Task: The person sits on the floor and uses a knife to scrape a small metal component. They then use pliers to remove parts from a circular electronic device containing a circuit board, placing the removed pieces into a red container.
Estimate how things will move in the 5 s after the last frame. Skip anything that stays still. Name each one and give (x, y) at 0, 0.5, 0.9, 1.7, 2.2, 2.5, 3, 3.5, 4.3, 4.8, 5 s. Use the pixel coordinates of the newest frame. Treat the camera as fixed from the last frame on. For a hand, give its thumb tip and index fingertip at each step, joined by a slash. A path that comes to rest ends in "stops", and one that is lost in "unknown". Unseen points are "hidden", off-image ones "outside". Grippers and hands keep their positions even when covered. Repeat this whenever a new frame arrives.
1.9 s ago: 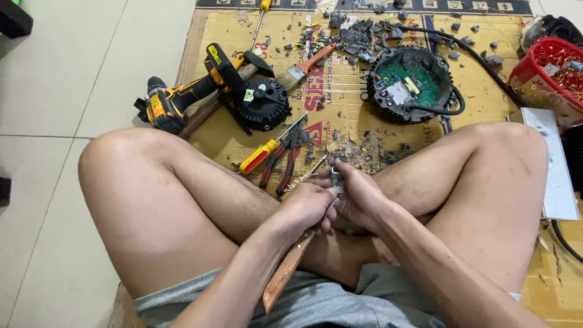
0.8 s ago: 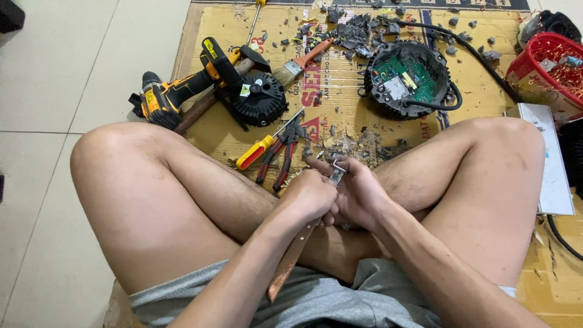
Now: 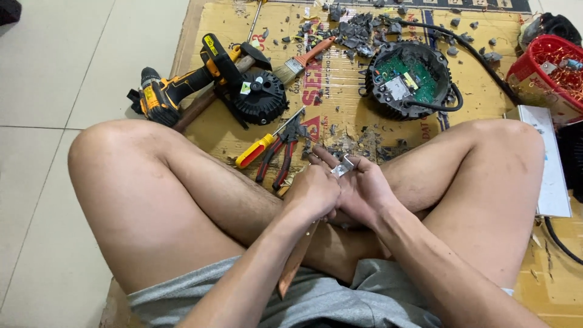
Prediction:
wooden-handled knife: (301, 246) (302, 234) hidden hidden (291, 217) (294, 217) (301, 219) (289, 230) (273, 228) (261, 226) (258, 229)
small metal bracket: (343, 168) (339, 165) (345, 160) (347, 158) (353, 160) stops
left hand: (334, 182)/(338, 207) (321, 166)/(330, 172) (329, 147)/(340, 142) (343, 166)/(343, 159) (342, 161)/(341, 160) (343, 170)/(335, 158) (357, 180)/(349, 159) (350, 179)/(346, 163) (344, 168)/(346, 174) (354, 178)/(346, 189) (347, 174)/(343, 185)
right hand: (348, 158)/(317, 149) (349, 144)/(326, 157) (350, 151)/(332, 160) (363, 140)/(335, 168) (363, 140)/(338, 168) (364, 143)/(345, 168) (358, 149)/(343, 167) (356, 151)/(343, 168) (357, 146)/(343, 166) (358, 144)/(347, 162) (358, 148)/(342, 161)

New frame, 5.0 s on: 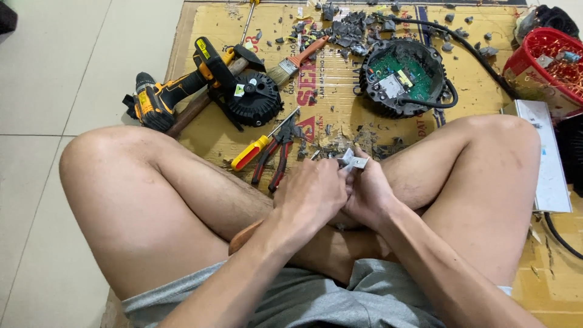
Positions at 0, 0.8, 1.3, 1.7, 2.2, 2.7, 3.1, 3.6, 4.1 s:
wooden-handled knife: (253, 232) (257, 227) (257, 222) (256, 228) (259, 184) (264, 153) (259, 158) (262, 163) (249, 157)
small metal bracket: (352, 161) (347, 162) (351, 159) (346, 161) (343, 163) (339, 168) (339, 170) (341, 170) (337, 158)
left hand: (340, 175)/(338, 186) (338, 172)/(328, 183) (336, 178)/(328, 186) (334, 172)/(326, 178) (327, 176)/(331, 176) (322, 169)/(327, 176) (330, 168)/(324, 174) (334, 171)/(327, 172) (324, 159)/(314, 162)
right hand: (354, 148)/(339, 162) (352, 146)/(338, 169) (373, 140)/(337, 163) (355, 151)/(329, 149) (350, 151)/(331, 156) (344, 161)/(322, 166) (343, 159)/(324, 166) (345, 158)/(327, 165) (348, 144)/(324, 158)

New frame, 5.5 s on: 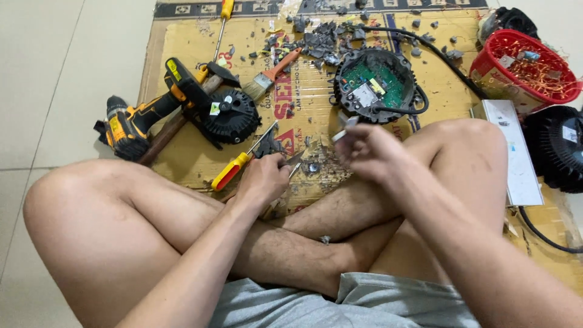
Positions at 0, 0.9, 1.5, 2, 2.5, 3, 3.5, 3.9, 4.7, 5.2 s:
wooden-handled knife: (284, 164) (213, 177) (235, 154) stops
small metal bracket: (344, 130) (552, 83) stops
round black housing with green circuit board: (375, 86) (375, 86) (360, 91) (361, 92) (365, 87) (366, 90) (363, 92) (363, 92) (358, 108) (347, 120)
small screwdriver with wrapped beige handle: (281, 190) (281, 190) (281, 190) (281, 190) (281, 190) (281, 190) (281, 190) (310, 183) (300, 160) (296, 153)
left hand: (292, 172)/(292, 174) (250, 156)/(235, 133) (280, 192)/(263, 176) (301, 190)/(284, 183) (294, 181)/(281, 185) (292, 177)/(282, 177) (262, 166)/(249, 153) (310, 201)/(304, 183) (306, 165)/(302, 163) (304, 156)/(302, 155)
right hand: (348, 128)/(346, 127) (378, 107)/(409, 94) (375, 114)/(398, 68) (375, 123)/(399, 75) (384, 109)/(399, 78) (355, 126)/(355, 140) (337, 155)/(341, 152) (344, 134)/(351, 135) (379, 121)/(397, 110) (383, 122)/(385, 102)

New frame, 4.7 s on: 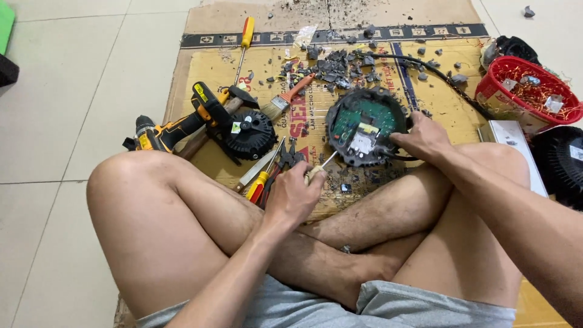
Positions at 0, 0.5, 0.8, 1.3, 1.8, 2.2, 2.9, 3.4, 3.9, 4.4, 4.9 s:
round black housing with green circuit board: (367, 127) (356, 138) (357, 137) (349, 151) (345, 151) (340, 158) (343, 160) (339, 157) (344, 160) stops
small screwdriver with wrapped beige handle: (316, 171) (314, 165) (314, 165) (309, 168) hidden hidden (302, 160) (303, 155) (304, 150) (297, 159) hidden
left hand: (322, 177)/(317, 176) (319, 168)/(316, 169) (318, 170)/(315, 170) (311, 175)/(308, 170) (303, 151)/(304, 152) (297, 170)/(298, 174) (303, 167)/(303, 165) (297, 158)/(297, 158) (304, 153)/(305, 150) (300, 162)/(301, 161) (271, 166)/(269, 166)
right hand: (387, 138)/(405, 128) (391, 139)/(392, 121) (386, 143)/(393, 127) (375, 138)/(374, 127) (367, 134)/(364, 121) (354, 129)/(345, 117) (362, 145)/(363, 128) (362, 141)/(357, 122) (369, 147)/(367, 132) (357, 138)/(355, 120) (325, 157)/(320, 145)

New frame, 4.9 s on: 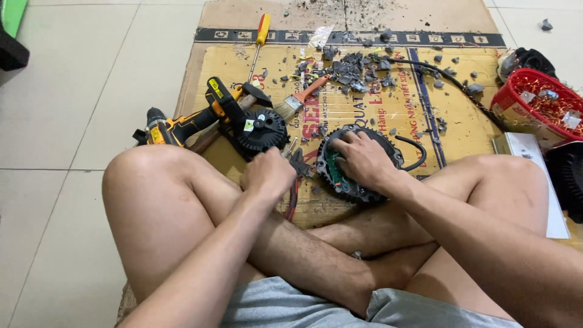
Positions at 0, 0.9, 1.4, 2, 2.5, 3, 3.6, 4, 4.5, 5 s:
red and black pliers: (295, 179) (296, 166) (303, 159) (311, 152) (301, 148) (307, 152) (307, 171) (327, 186) (318, 166) (313, 159)
left hand: (286, 167)/(283, 167) (301, 182)/(291, 181) (301, 181)/(283, 169) (292, 161)/(291, 149) (287, 150)/(285, 133) (294, 158)/(295, 142) (315, 177)/(308, 185) (332, 173)/(338, 182) (307, 170)/(300, 163) (293, 172)/(296, 151)
right hand: (339, 161)/(334, 148) (345, 150)/(346, 147) (352, 153)/(353, 138) (391, 129)/(392, 128) (375, 139)/(385, 139) (383, 140)/(389, 143) (374, 163)/(388, 153) (378, 162)/(390, 152) (381, 163)/(391, 154) (376, 151)/(383, 143)

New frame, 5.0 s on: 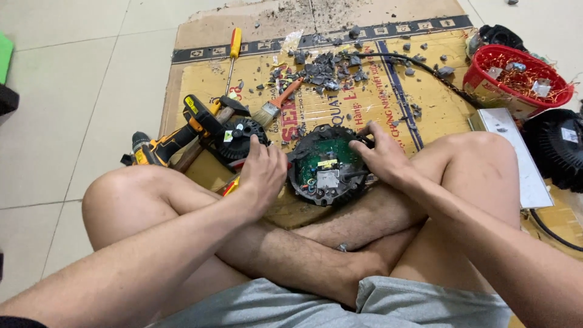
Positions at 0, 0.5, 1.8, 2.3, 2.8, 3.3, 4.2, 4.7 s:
red and black pliers: (289, 160) (283, 165) (339, 172) (324, 190) (326, 187) (322, 186) (288, 183) (284, 182)
left hand: (272, 175)/(273, 155) (282, 166)/(275, 154) (343, 155)/(349, 167) (341, 181)/(343, 187) (340, 179)/(344, 185) (333, 176)/(338, 179) (284, 164)/(292, 173) (288, 168)/(293, 178)
right hand: (348, 145)/(356, 137) (350, 142)/(356, 138) (354, 143)/(356, 136) (349, 144)/(349, 142) (353, 147)/(352, 147) (362, 138)/(363, 143) (437, 96)/(436, 100) (453, 90)/(455, 87)

